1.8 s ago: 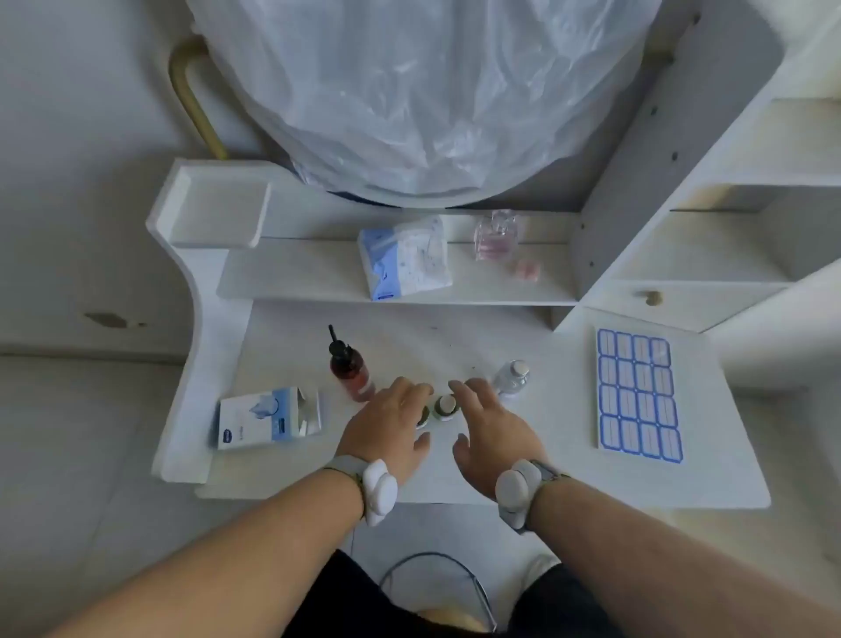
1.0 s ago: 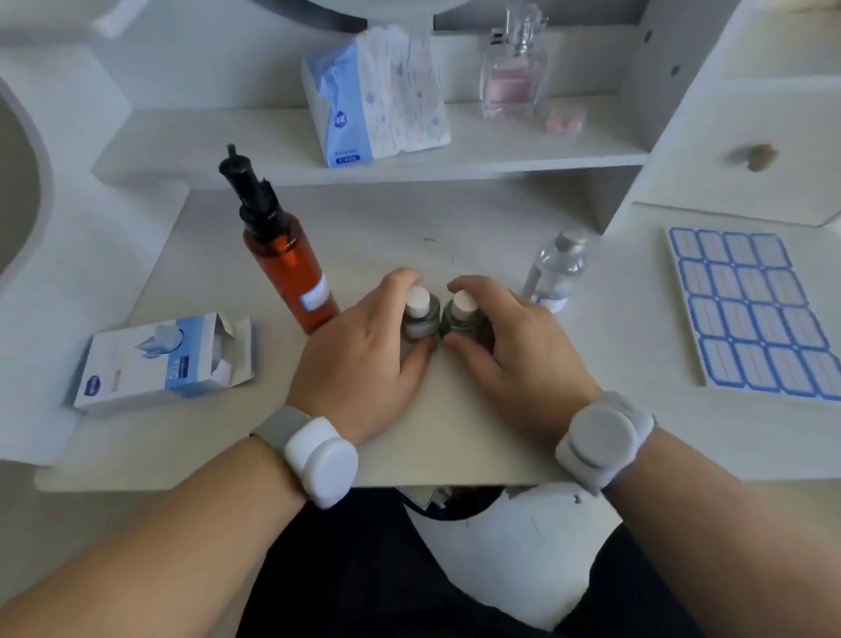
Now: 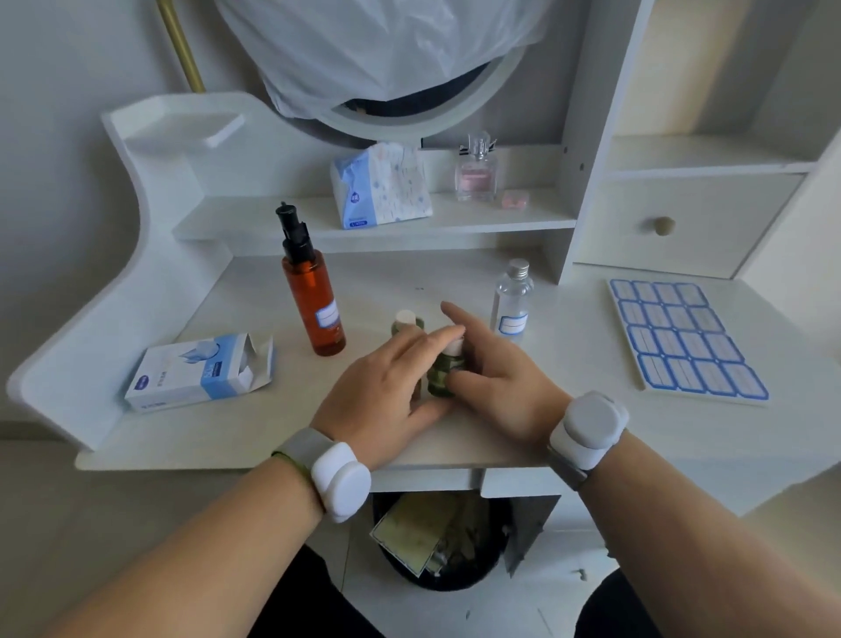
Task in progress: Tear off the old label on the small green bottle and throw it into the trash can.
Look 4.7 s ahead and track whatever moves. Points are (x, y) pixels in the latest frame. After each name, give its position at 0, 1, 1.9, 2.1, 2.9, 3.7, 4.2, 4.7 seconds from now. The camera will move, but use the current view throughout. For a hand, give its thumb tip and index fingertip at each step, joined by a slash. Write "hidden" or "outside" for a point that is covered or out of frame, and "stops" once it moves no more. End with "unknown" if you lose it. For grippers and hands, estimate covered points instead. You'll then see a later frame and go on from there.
small green bottle with white cap: (448, 368) (428, 363) (430, 368) (430, 368) (430, 366) (427, 363) stops
left hand: (448, 395)/(457, 324) (451, 389)/(422, 332) (445, 397)/(421, 341) (446, 398)/(423, 341) (449, 398)/(439, 332) (450, 391)/(434, 328) (449, 394)/(427, 329) (449, 394)/(427, 329)
right hand: (450, 375)/(442, 298) (436, 365)/(440, 349) (448, 366)/(454, 362) stops

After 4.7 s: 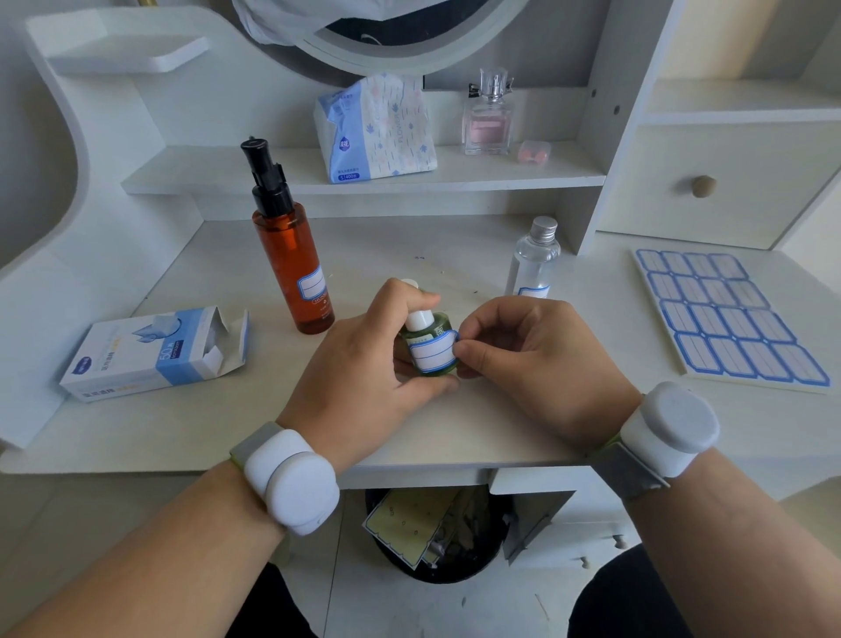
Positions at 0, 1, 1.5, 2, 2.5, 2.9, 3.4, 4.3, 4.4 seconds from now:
left hand: (460, 379)/(434, 300) (459, 380)/(428, 301) (462, 366)/(409, 309) (456, 370)/(405, 319) (457, 370)/(408, 318) (459, 367)/(405, 318) (464, 373)/(413, 318) (446, 376)/(421, 320) (444, 377)/(421, 320)
right hand: (462, 346)/(463, 347) (459, 346)/(461, 344) (450, 342)/(448, 342) (445, 348)/(443, 350) (447, 351)/(443, 356) (447, 347)/(446, 343) (454, 342)/(449, 351) (454, 346)/(452, 360) (454, 345)/(452, 359)

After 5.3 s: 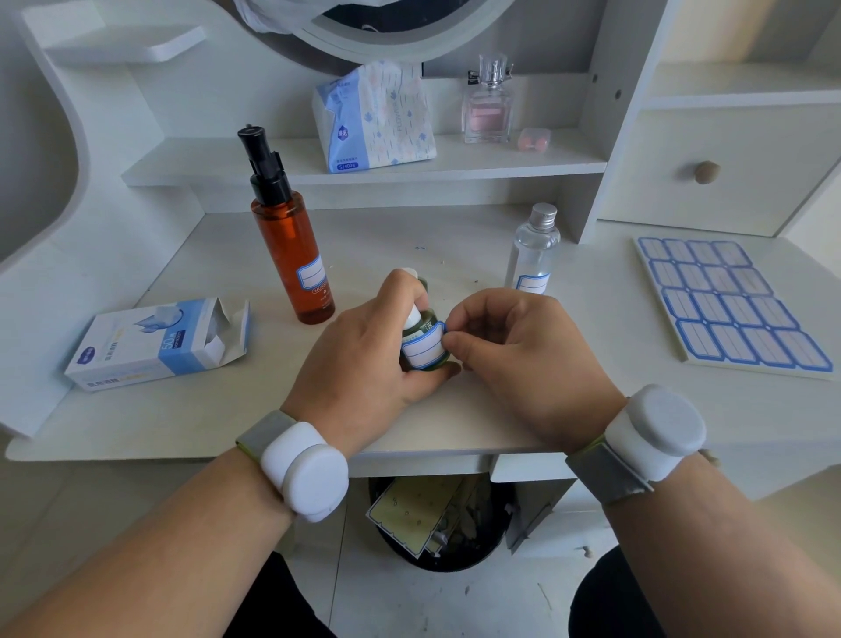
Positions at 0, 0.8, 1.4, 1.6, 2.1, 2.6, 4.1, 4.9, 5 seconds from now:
left hand: (463, 365)/(422, 306) (457, 374)/(428, 316) (461, 372)/(429, 314) (461, 372)/(431, 315) (465, 368)/(428, 313) (466, 366)/(429, 311) (457, 363)/(427, 309) (445, 352)/(422, 301) (446, 353)/(421, 301)
right hand: (449, 337)/(446, 337) (460, 349)/(456, 349) (461, 344)/(454, 347) (462, 348)/(456, 349) (448, 333)/(452, 341) (449, 329)/(456, 348) (450, 332)/(455, 346) (440, 333)/(439, 321) (443, 335)/(439, 333)

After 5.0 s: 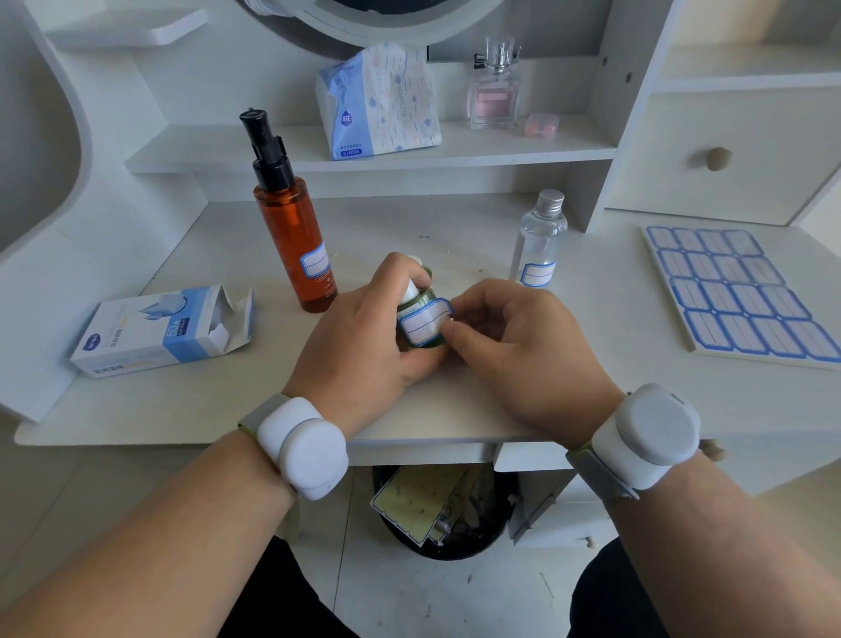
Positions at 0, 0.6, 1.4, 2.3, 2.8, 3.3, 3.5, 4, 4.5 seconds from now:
right hand: (447, 323)/(443, 321) (458, 324)/(455, 331) (449, 323)/(453, 335) (449, 321)/(455, 340) (453, 322)/(455, 326) (453, 328)/(451, 329) (461, 332)/(455, 333) stops

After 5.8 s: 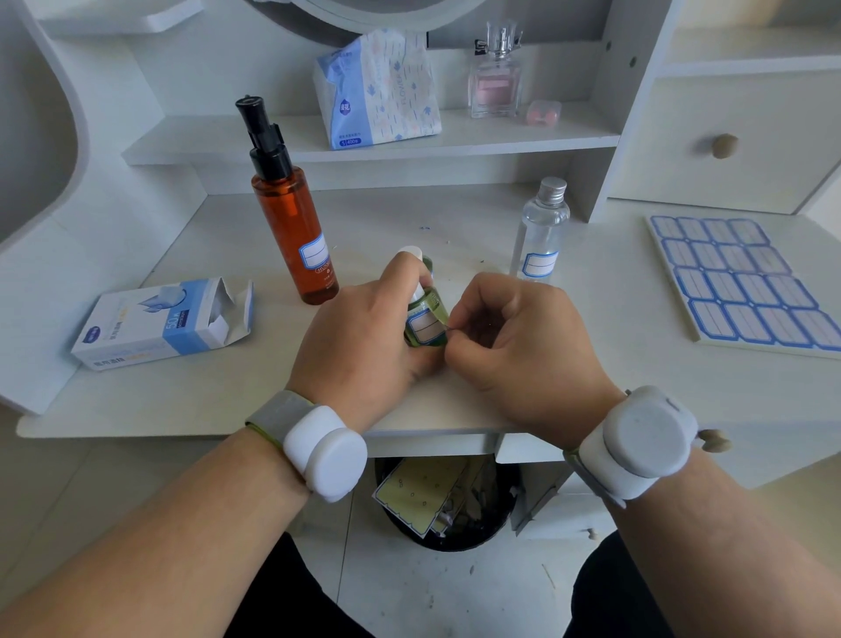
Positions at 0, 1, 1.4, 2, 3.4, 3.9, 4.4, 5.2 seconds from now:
blue-bordered white label: (426, 325) (423, 326) (422, 325) (421, 327) (489, 357) (437, 528) (469, 483) hidden
left hand: (449, 336)/(427, 278) (447, 334)/(424, 284) (445, 333)/(422, 282) (437, 331)/(425, 277) (455, 352)/(449, 270) (457, 353)/(442, 278) (460, 347)/(440, 277) (461, 343)/(438, 275)
right hand: (457, 337)/(453, 337) (451, 346)/(449, 346) (451, 347)/(449, 345) (451, 348)/(450, 348) (517, 365)/(508, 345) (462, 536)/(444, 528) (463, 477)/(474, 482) (480, 484)/(481, 493)

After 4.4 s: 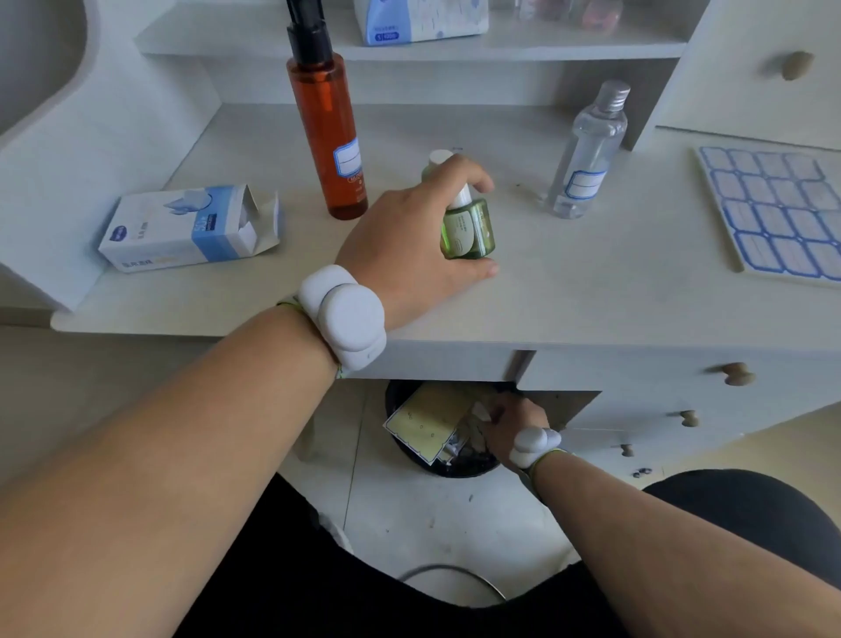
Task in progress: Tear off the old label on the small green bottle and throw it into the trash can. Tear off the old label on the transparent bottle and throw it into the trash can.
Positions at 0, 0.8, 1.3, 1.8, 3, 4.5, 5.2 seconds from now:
small green bottle with white cap: (465, 224) (463, 217) (461, 210) (470, 213) (460, 165) stops
transparent bottle with silver cap: (589, 151) (589, 151) (589, 151) (589, 151) (538, 182) (516, 183) (520, 185)
left hand: (498, 265)/(482, 190) (500, 261)/(480, 187) (496, 250)/(484, 183) (476, 247)/(474, 166) (558, 242)/(561, 89) (547, 232)/(529, 107) (546, 225)/(534, 116)
right hand: (477, 407)/(487, 414) (491, 416)/(493, 422) (410, 472)/(397, 471) (609, 166)/(627, 148) (553, 215)/(522, 162) (546, 210)/(541, 212) (551, 208)/(549, 207)

